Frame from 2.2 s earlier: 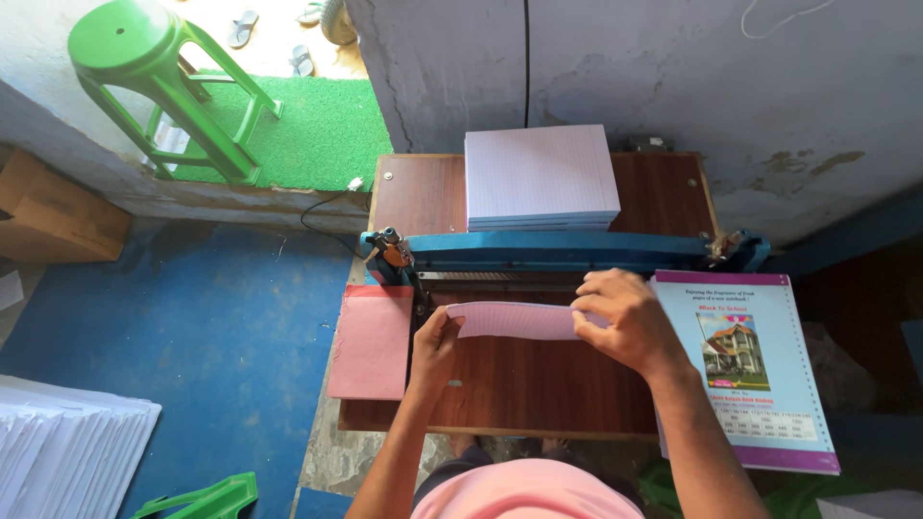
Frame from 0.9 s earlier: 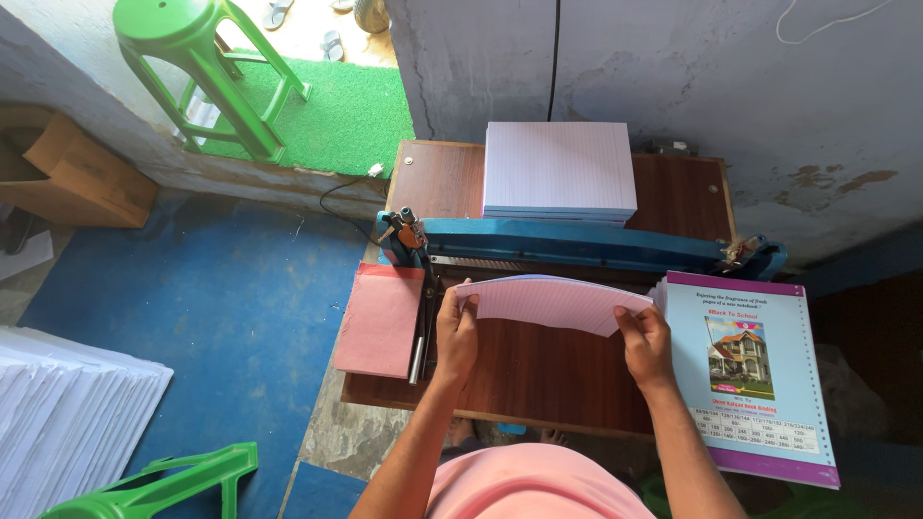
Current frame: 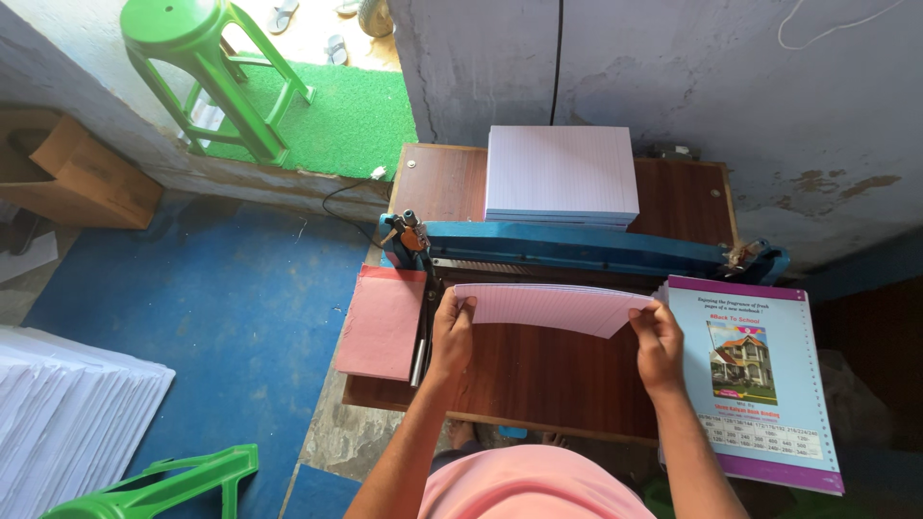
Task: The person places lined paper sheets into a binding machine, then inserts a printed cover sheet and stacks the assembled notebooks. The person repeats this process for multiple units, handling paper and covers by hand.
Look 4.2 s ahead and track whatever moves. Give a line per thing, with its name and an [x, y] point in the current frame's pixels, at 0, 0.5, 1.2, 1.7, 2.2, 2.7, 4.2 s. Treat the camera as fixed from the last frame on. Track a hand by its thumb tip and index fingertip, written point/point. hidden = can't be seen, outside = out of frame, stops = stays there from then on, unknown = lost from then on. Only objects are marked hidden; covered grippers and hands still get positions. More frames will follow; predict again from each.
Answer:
lined sheets with printed cover: [554, 307] [553, 301] [541, 320] [525, 361] [532, 340] [531, 330] [510, 316]
left hand: [470, 299]/[476, 299] [471, 295]/[476, 292] [435, 324]/[462, 316] [451, 351]/[463, 359] [459, 330]/[475, 331] [462, 313]/[474, 316] [499, 352]/[496, 363]
right hand: [634, 310]/[626, 310] [635, 303]/[635, 304] [644, 350]/[625, 339] [603, 404]/[598, 390] [609, 383]/[609, 360] [605, 373]/[606, 352] [580, 346]/[580, 326]

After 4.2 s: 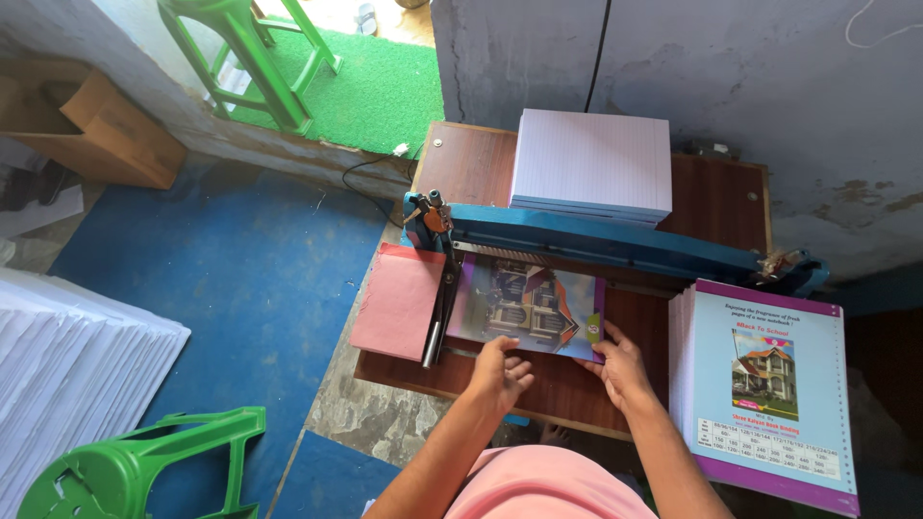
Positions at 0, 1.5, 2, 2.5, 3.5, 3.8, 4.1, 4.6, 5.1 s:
lined sheets with printed cover: [528, 306] [529, 312] [528, 311] [525, 312] [524, 313] [526, 312] [526, 311] [529, 320] [537, 330]
left hand: [514, 341]/[509, 351] [505, 324]/[502, 325] [508, 331]/[504, 331] [508, 335]/[504, 333] [511, 335]/[508, 333] [511, 333]/[502, 334] [510, 332]/[505, 330] [527, 383]/[522, 354] [533, 365]/[545, 345]
right hand: [597, 341]/[598, 322] [569, 364]/[585, 325] [567, 365]/[581, 323] [584, 328]/[590, 316] [574, 331]/[593, 312] [578, 329]/[597, 311] [589, 329]/[603, 309] [592, 342]/[612, 323] [607, 366]/[634, 343]

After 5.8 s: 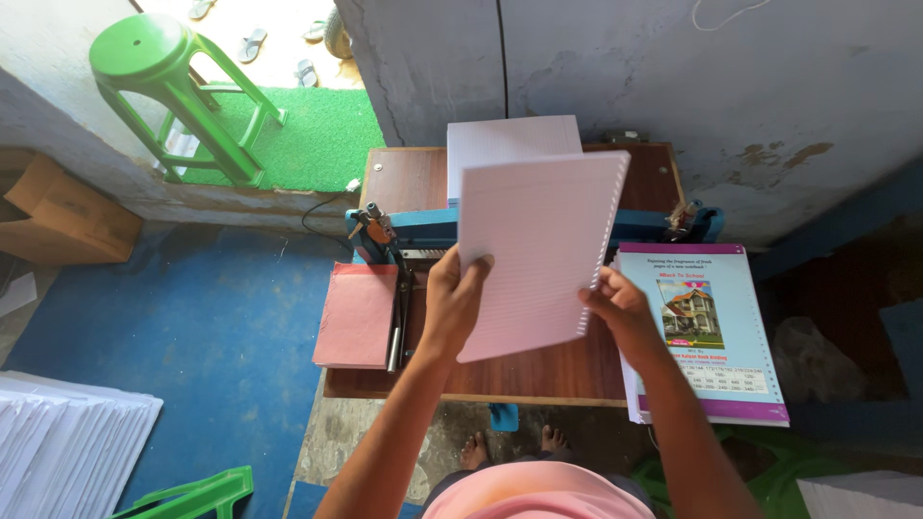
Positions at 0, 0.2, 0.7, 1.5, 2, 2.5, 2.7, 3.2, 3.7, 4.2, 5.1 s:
lined sheets with printed cover: [537, 255] [566, 270] [687, 324] [694, 328] [691, 329] [693, 329] stops
left hand: [486, 257]/[496, 251] [517, 264]/[521, 253] [630, 302]/[625, 293] [636, 311]/[623, 288] [668, 319]/[618, 316] [685, 331]/[621, 307] [683, 330]/[624, 309] [599, 280]/[573, 270] [544, 251]/[536, 246] [531, 229]/[537, 231] [526, 191]/[537, 197]
right hand: [583, 293]/[582, 271] [628, 298]/[624, 288] [750, 352]/[749, 341] [757, 353]/[769, 341] [804, 303]/[749, 316] [761, 309]/[747, 313] [758, 311]/[750, 316] [715, 223]/[724, 213] [553, 176]/[555, 167] [538, 194]/[538, 184] [539, 179]/[539, 178]

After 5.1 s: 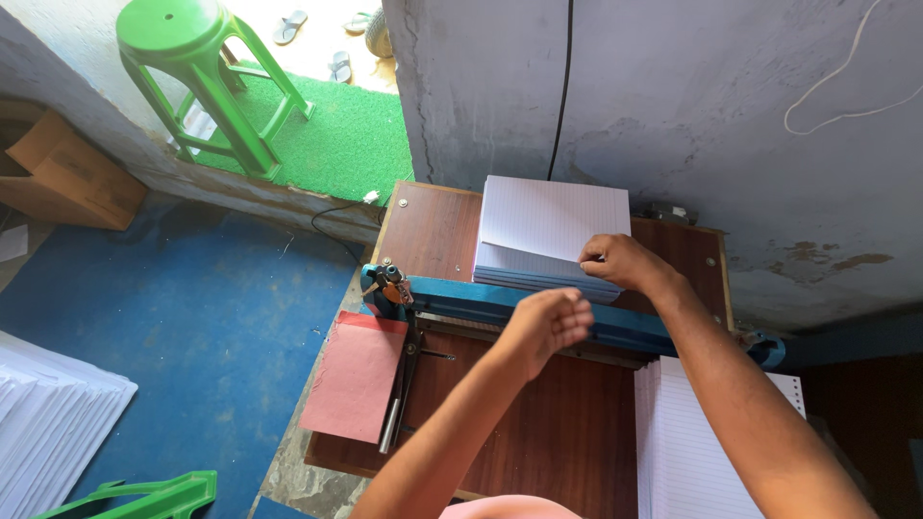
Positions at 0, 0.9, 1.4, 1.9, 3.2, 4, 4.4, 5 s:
bunch of lined paper sheets: [554, 221] [556, 222] [563, 207] [548, 252] [503, 383] [498, 372] stops
left hand: [570, 290]/[580, 295] [541, 247]/[533, 248] [539, 235]/[535, 238] [509, 295]/[519, 296] [476, 418]/[486, 414] [462, 406]/[466, 409] [452, 414]/[457, 412] [450, 417]/[454, 411]
right hand: [582, 267]/[581, 263] [583, 269]/[584, 252] [632, 231]/[627, 239] [623, 311]/[622, 300] [579, 453]/[579, 437] [567, 437]/[568, 421] [563, 435]/[566, 419] [554, 438]/[567, 418]

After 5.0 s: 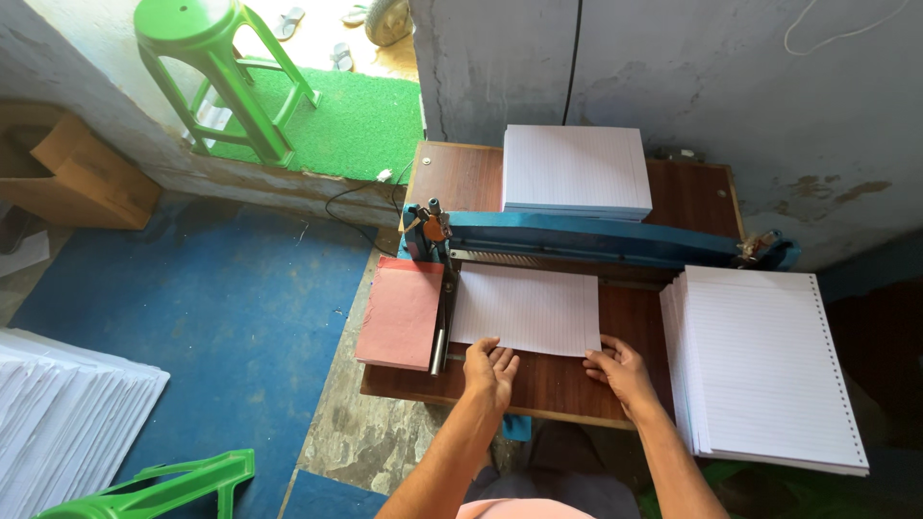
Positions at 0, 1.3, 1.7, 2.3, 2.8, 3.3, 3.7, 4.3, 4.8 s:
bunch of lined paper sheets: [526, 308] [527, 308] [529, 311] [549, 300] [594, 267] [710, 323] [759, 364] stops
left hand: [493, 341]/[493, 343] [494, 340]/[491, 342] [541, 373]/[533, 335] [541, 327]/[559, 309] [560, 275]/[567, 270] [669, 296]/[666, 290] [739, 321]/[723, 320] [713, 332]/[697, 321] [750, 340]/[708, 314]
right hand: [591, 352]/[600, 338] [596, 344]/[596, 340] [601, 346]/[597, 347] [627, 322]/[608, 322] [649, 316]/[645, 295] [794, 373]/[786, 362] [847, 404]/[835, 398] [838, 400]/[845, 393] [851, 371]/[843, 377]

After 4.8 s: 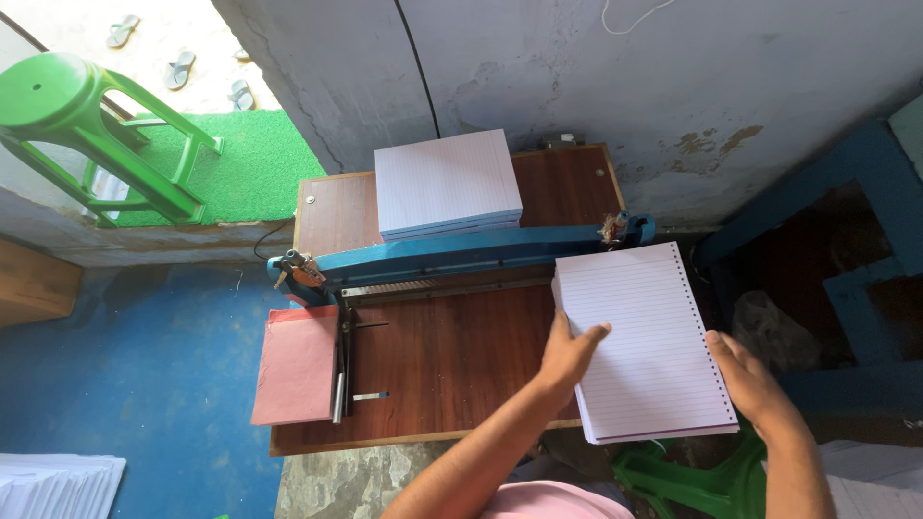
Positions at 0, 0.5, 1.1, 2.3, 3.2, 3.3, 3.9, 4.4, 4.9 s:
left hand: [609, 330]/[579, 307] [591, 317]/[553, 305] [451, 208]/[460, 205] [407, 188]/[416, 188] [407, 185]/[415, 186] [408, 185]/[416, 186] [419, 190]/[420, 210] [422, 195]/[427, 201] [421, 200]/[423, 201]
right hand: [711, 335]/[719, 336] [692, 309]/[719, 299] [491, 210]/[490, 197] [478, 218]/[477, 207] [476, 207]/[474, 205] [476, 205]/[474, 206] [471, 202]/[476, 203] [474, 210]/[475, 204] [490, 156]/[506, 165]

